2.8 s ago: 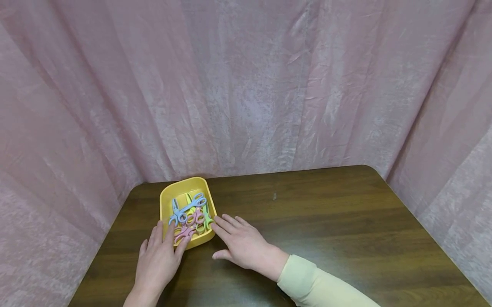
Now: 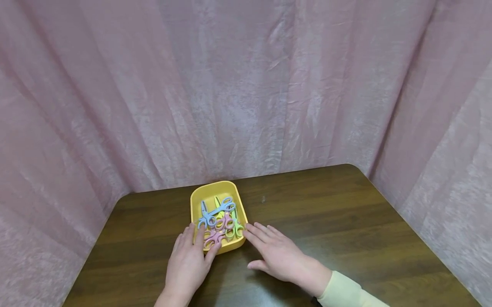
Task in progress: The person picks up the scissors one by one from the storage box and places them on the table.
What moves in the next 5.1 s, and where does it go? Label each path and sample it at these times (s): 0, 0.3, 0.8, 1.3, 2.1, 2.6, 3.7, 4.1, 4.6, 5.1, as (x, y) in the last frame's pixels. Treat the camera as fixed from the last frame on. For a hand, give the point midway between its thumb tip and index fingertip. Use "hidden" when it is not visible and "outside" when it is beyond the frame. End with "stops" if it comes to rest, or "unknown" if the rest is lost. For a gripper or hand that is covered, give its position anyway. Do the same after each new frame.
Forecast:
yellow plastic storage box: (218, 217) (222, 217) (229, 218) (236, 219) (243, 220) (245, 220) stops
left hand: (209, 234) (213, 235) (220, 236) (226, 236) (233, 237) (235, 237) (231, 232) (233, 235) stops
right hand: (243, 246) (247, 247) (255, 250) (262, 252) (269, 254) unknown

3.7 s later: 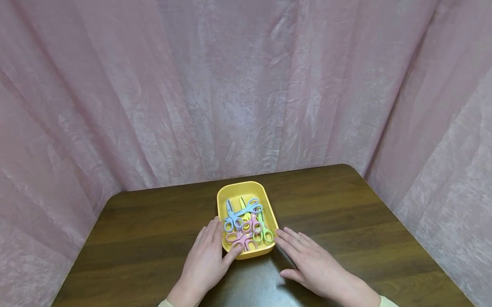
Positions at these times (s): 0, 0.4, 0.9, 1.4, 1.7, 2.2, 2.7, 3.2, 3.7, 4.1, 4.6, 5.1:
right hand: (274, 254) (273, 254) (265, 238) (253, 227) (243, 228) (235, 231) (231, 233) (234, 234) (238, 230) (239, 224) stops

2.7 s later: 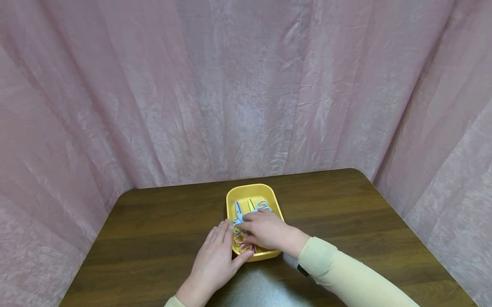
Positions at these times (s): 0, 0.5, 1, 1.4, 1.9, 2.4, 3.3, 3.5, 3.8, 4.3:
light blue scissors: (241, 218) (241, 217) (244, 214) (245, 214) (244, 211) (244, 211) (247, 212) (248, 211) (250, 210) (253, 207)
right hand: (239, 233) (242, 234) (245, 231) (247, 225) (246, 223) (245, 223) (248, 229) (247, 227) (251, 226) (254, 222)

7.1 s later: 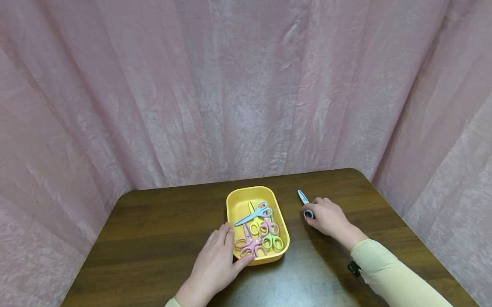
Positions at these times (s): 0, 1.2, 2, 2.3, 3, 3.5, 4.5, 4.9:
light blue scissors: (306, 202) (306, 204) (307, 206) (307, 206) (310, 204) (317, 202) (332, 195) (339, 192)
right hand: (303, 214) (304, 217) (303, 227) (303, 228) (306, 226) (312, 222) (324, 213) (330, 209)

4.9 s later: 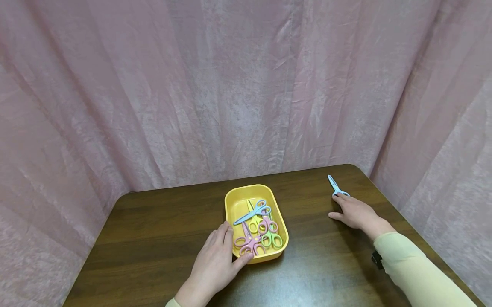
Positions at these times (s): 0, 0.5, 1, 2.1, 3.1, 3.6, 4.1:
light blue scissors: (337, 188) (344, 185) (348, 183) stops
right hand: (329, 206) (335, 202) (339, 198) (342, 193) stops

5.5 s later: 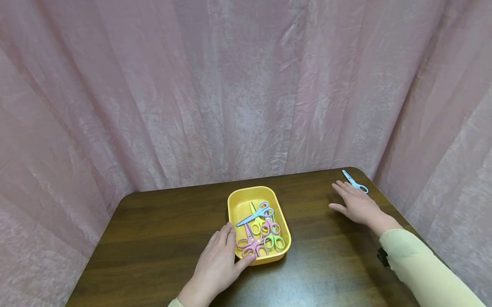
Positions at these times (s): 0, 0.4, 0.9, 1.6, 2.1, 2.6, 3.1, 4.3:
right hand: (328, 194) (316, 196) unknown

